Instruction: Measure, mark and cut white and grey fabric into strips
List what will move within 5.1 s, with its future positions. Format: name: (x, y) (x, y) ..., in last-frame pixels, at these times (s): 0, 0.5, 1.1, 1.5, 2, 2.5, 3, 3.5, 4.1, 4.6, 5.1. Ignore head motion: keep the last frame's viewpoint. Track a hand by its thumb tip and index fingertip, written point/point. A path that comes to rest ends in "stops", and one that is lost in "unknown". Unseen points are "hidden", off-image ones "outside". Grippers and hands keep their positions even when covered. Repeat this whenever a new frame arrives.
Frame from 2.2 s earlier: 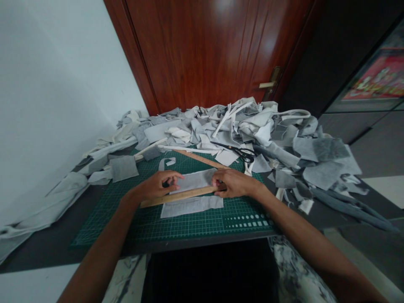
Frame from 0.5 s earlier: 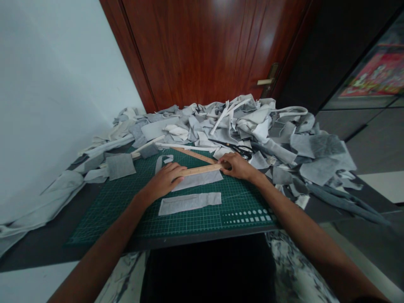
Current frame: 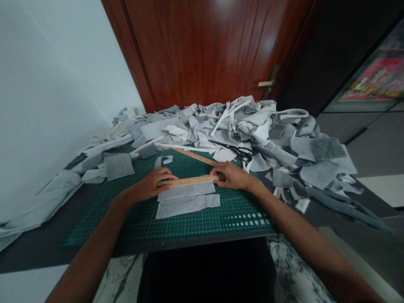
pink tailor's chalk: hidden hidden (242, 175) (242, 175) (244, 177) (223, 179) (198, 180) (184, 185) (188, 185) (201, 183) (216, 181)
left hand: (174, 185)/(178, 181) (174, 186)/(178, 182) (173, 186)/(174, 186) (171, 188)/(177, 187) (164, 191)/(176, 186) (170, 190)/(178, 184) (175, 191)/(181, 187) (171, 196)/(183, 187) stops
right hand: (217, 182)/(211, 178) (221, 181)/(215, 178) (228, 164)/(227, 164) (238, 168)/(237, 167) (243, 177)/(241, 173) (239, 172)/(238, 174) (198, 180)/(197, 183) (184, 187)/(185, 188) (189, 188)/(188, 188) (201, 185)/(202, 186) (216, 183)/(217, 183)

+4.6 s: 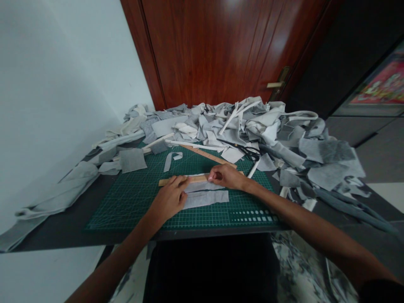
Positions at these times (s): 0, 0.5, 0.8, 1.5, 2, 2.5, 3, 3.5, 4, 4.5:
pink tailor's chalk: (210, 178) (225, 177) (220, 177) (209, 177) (210, 177) (207, 178) (206, 179) (209, 179) (215, 178) (223, 178)
left hand: (182, 191)/(192, 180) (182, 191)/(192, 180) (184, 189)/(192, 180) (187, 188)/(194, 180) (194, 195)/(206, 186) (195, 197)/(206, 190) stops
right hand: (210, 181)/(211, 181) (224, 179)/(225, 180) (220, 179)/(221, 180) (208, 178)/(208, 178) (209, 178)/(206, 175) (206, 179)/(206, 179) (206, 181)/(206, 182) (208, 182)/(209, 182) (214, 180)/(216, 181) (222, 180)/(223, 180)

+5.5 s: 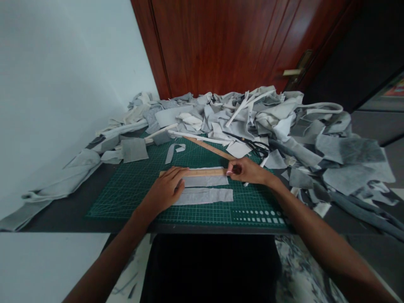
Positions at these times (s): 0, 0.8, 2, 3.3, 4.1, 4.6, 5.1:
pink tailor's chalk: (229, 173) (190, 176) (202, 175) (204, 175) (196, 167) stops
left hand: (184, 181)/(192, 172) (180, 180)/(190, 178) (179, 181)/(188, 180) (180, 182)/(189, 180) (179, 182)/(184, 175) stops
right hand: (229, 176)/(230, 176) (189, 177)/(190, 178) (203, 177)/(204, 178) (205, 178)/(205, 179) (194, 169)/(198, 171) (191, 170)/(194, 171) (192, 168)/(194, 170)

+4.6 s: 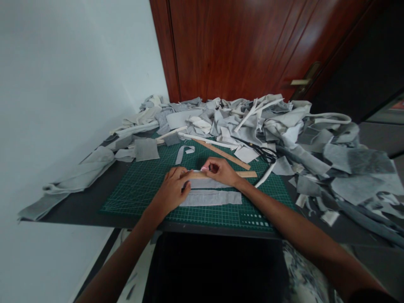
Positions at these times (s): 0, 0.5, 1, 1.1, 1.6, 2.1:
left hand: (188, 182)/(194, 173) (188, 182)/(194, 174) (188, 182)/(195, 181) stops

